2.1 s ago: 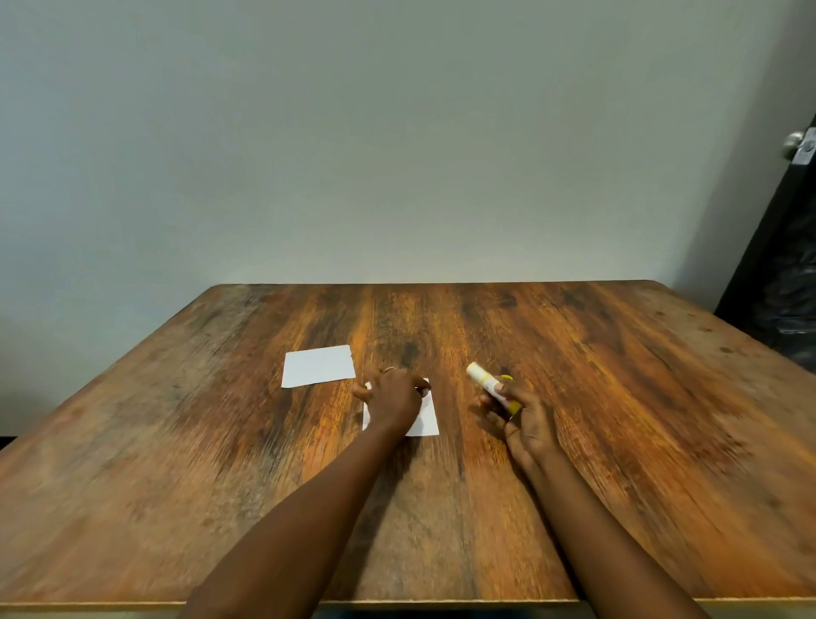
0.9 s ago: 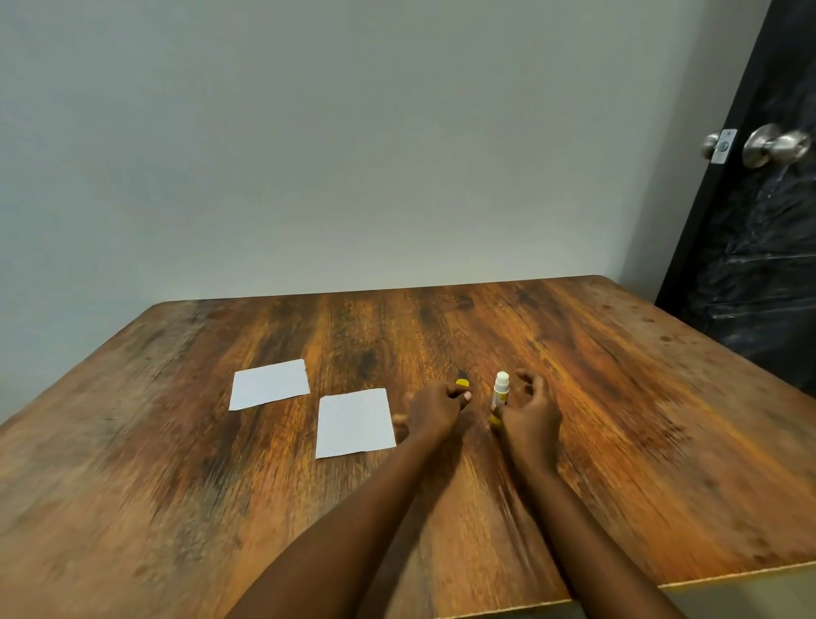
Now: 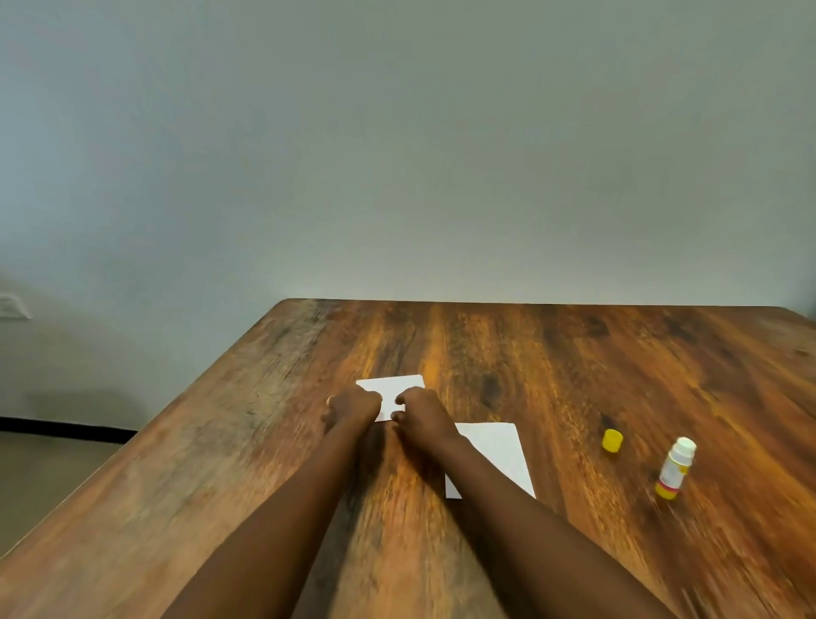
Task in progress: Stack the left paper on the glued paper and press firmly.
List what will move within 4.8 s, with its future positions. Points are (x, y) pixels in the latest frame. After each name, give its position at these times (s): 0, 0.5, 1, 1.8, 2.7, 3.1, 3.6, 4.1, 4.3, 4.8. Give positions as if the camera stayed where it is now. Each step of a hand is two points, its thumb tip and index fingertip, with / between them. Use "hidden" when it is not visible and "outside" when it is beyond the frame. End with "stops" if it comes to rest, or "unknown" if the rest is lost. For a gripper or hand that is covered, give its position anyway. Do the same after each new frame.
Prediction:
white paper square: (390, 393) (383, 397) (380, 401) (398, 365) (482, 446) (483, 450) stops
left hand: (371, 394)/(354, 392) (361, 395)/(350, 397) (368, 390)/(352, 390) (371, 349)/(369, 356) (449, 444)/(441, 444) (449, 449)/(441, 453) (457, 442)/(447, 449) (448, 444)/(443, 447) stops
right hand: (394, 407)/(397, 397) (388, 415)/(391, 412) (387, 416)/(392, 409) (425, 384)/(433, 382) (515, 435)/(521, 437) stops

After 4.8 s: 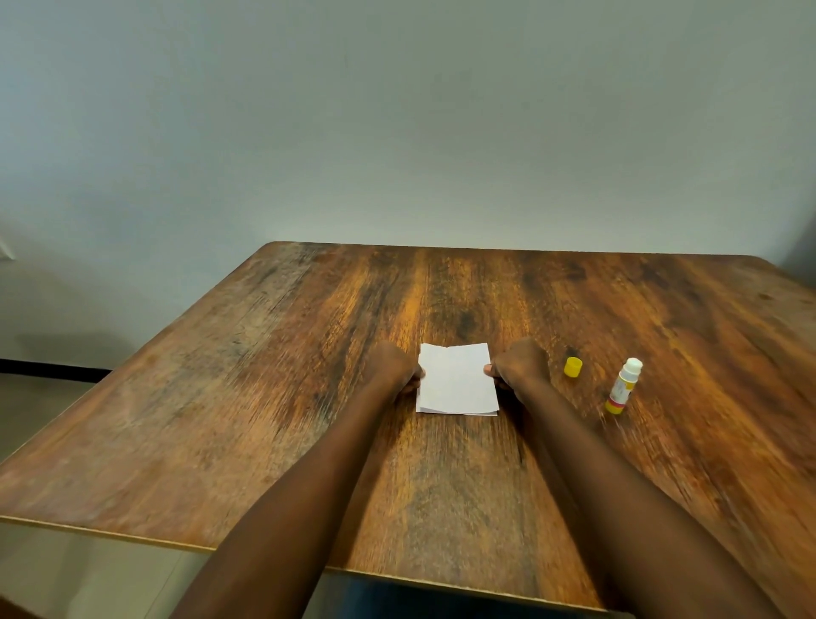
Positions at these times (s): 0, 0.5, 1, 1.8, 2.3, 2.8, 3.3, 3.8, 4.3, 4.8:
left hand: (420, 371)/(415, 374) (418, 376)/(413, 380) (418, 373)/(413, 379) (416, 373)/(413, 377) (431, 354)/(421, 343) (438, 370)/(424, 345) (442, 362)/(435, 340) (433, 331)/(430, 340) (432, 336)/(435, 334) (429, 343)/(430, 348)
right hand: (482, 366)/(494, 367) (483, 370)/(495, 367) (481, 369)/(493, 367) (481, 372)/(492, 371) (482, 360)/(483, 355) (475, 367)/(478, 360) (451, 343)/(449, 341) (447, 333)/(444, 339) (460, 342)/(459, 347) (462, 346)/(463, 345)

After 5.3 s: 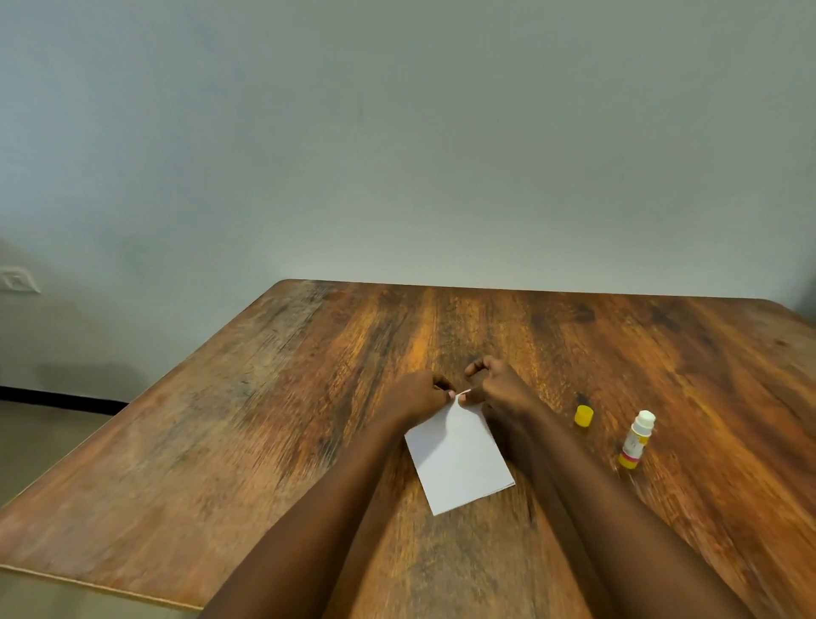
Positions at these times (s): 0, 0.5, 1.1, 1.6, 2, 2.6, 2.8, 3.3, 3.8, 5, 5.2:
white paper square: (458, 456) (456, 444) (460, 451) (449, 446) (447, 452) (439, 434) (439, 437) (427, 427) stops
left hand: (447, 390)/(451, 385) (437, 384)/(441, 391) (443, 382)/(442, 387) (443, 387)/(444, 370) (451, 396)/(444, 394) (429, 385)/(429, 383) (427, 392)/(439, 379) (429, 365)/(432, 367) (433, 369)/(432, 368) (432, 365)/(432, 364) (444, 368)/(439, 362)
right hand: (460, 398)/(464, 376) (456, 393)/(464, 385) (456, 406)/(468, 385) (469, 414)/(480, 393) (468, 414)/(467, 416) (463, 401)/(464, 413) (462, 400)/(460, 408) (455, 403)/(459, 413) (459, 401)/(461, 409) (452, 398)/(456, 409) (454, 397)/(456, 407)

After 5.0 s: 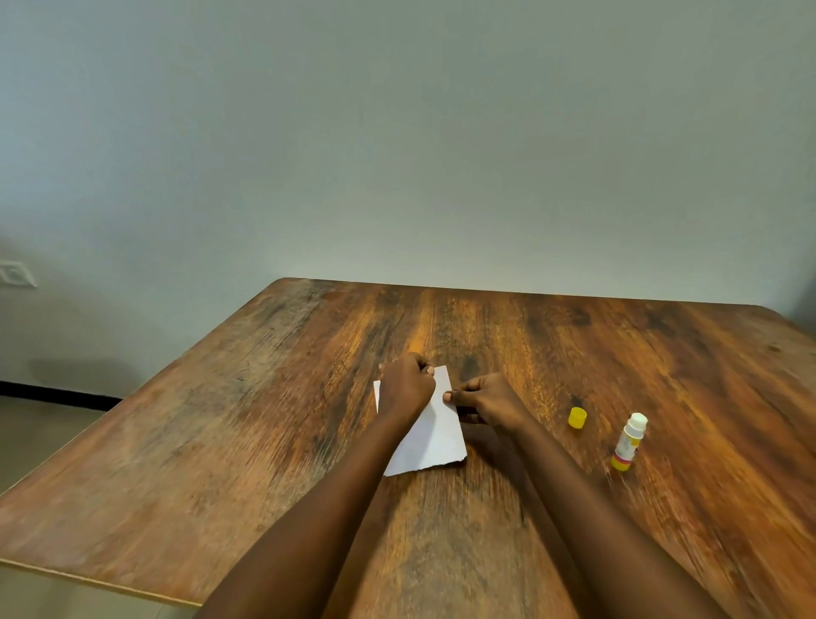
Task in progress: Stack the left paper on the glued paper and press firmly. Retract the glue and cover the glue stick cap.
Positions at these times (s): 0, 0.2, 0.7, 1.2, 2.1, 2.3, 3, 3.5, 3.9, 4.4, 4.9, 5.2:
glue stick: (629, 442) (629, 442) (629, 442) (629, 442) (629, 442) (629, 442) (629, 442) (578, 402) (475, 363) (445, 334) (449, 343) (442, 340)
white paper square: (425, 424) (426, 427) (416, 411) (424, 408) (430, 402) stops
left hand: (427, 365)/(427, 364) (439, 368)/(435, 362) (412, 352)/(414, 355) (387, 360)/(388, 357) (398, 393)/(390, 391) (414, 390)/(403, 379) (617, 447)/(609, 435) (571, 405)/(581, 404) (470, 364)/(480, 361) (437, 329)/(452, 335) (447, 338)/(447, 338) (440, 334)/(441, 340)
right hand: (446, 398)/(450, 409) (448, 397)/(450, 407) (453, 407)/(456, 422) (458, 404)/(454, 407) (465, 396)/(467, 398) (476, 419)/(474, 425) (654, 460)/(653, 456) (597, 423)/(588, 427) (487, 388)/(493, 390) (458, 342)/(445, 349) (455, 360)/(464, 363) (444, 360)/(432, 367)

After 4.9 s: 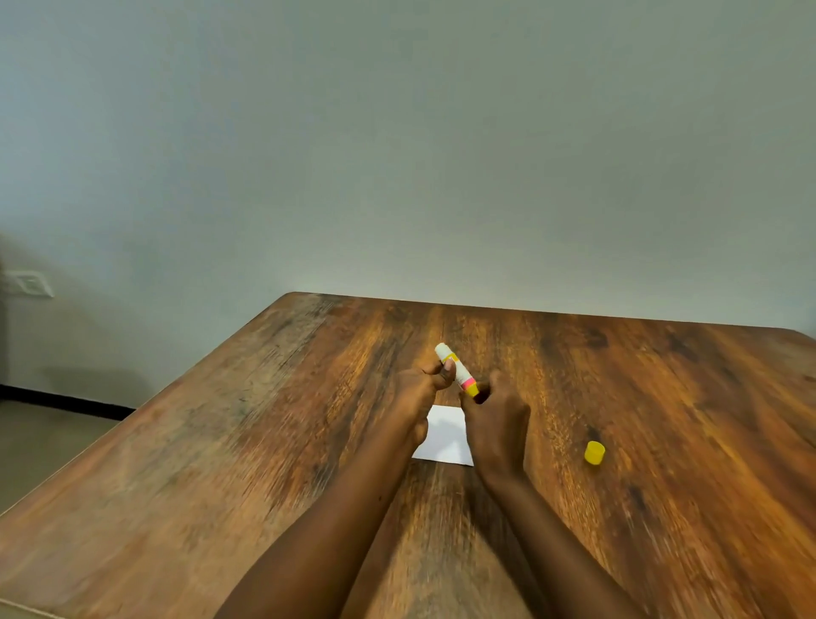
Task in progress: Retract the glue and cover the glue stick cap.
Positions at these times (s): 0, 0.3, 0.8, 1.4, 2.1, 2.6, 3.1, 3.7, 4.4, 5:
glue stick: (456, 370) (450, 367) (462, 372) (459, 381) (458, 377) (459, 378) stops
left hand: (455, 365)/(455, 364) (448, 360)/(448, 365) (457, 365)/(457, 361) (453, 377)/(453, 374) (452, 368)/(452, 364) (451, 371)/(453, 369) (454, 372)/(454, 368) stops
right hand: (463, 389)/(473, 392) (451, 389)/(439, 397) (446, 395)/(470, 397) (445, 410)/(457, 416) (447, 407)/(458, 410) (455, 408)/(449, 414) (457, 407)/(450, 409) (460, 412)/(450, 415) (462, 415)/(456, 415) (456, 414)/(454, 413)

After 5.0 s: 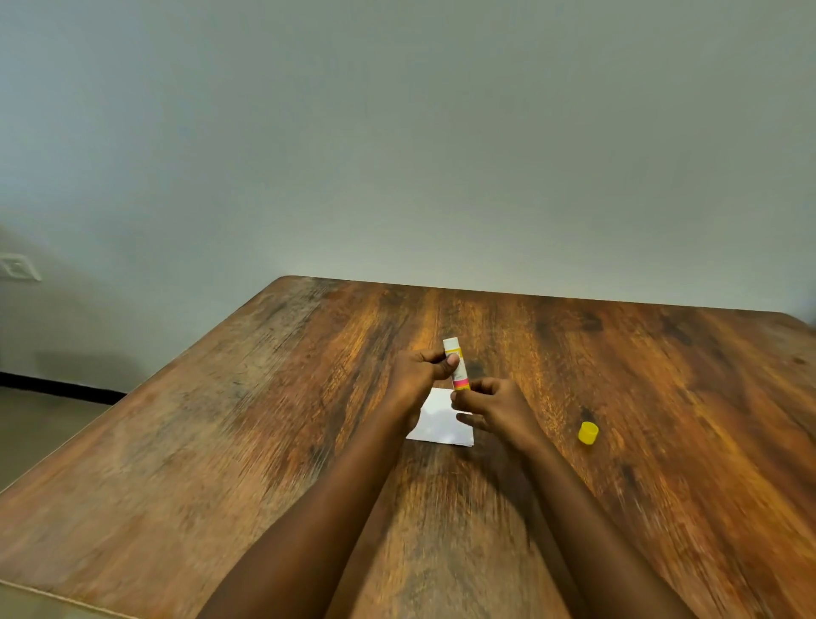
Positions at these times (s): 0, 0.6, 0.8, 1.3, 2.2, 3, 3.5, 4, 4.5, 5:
glue stick: (456, 365) (470, 372) (475, 376) (488, 390) (512, 410) (503, 401) (503, 400) (496, 394) (544, 397) (538, 398)
yellow glue stick cap: (588, 433) (588, 433) (588, 433) (570, 410) (539, 370) (523, 383) (519, 381) (512, 376) (553, 380) (543, 382)
left hand: (452, 359)/(451, 354) (468, 368)/(466, 361) (472, 372)/(468, 364) (495, 376)/(480, 374) (514, 398)/(519, 387) (493, 406)/(506, 407) (493, 400)/(501, 404) (485, 399)/(497, 403) (450, 417)/(430, 399) (452, 412)/(433, 386)
right hand: (452, 396)/(450, 395) (460, 404)/(459, 401) (461, 405)/(472, 408) (532, 420)/(529, 406) (534, 374)/(530, 354) (524, 389)/(509, 369) (523, 381)/(507, 369) (502, 390)/(497, 373) (539, 404)/(542, 393) (531, 403)/(544, 372)

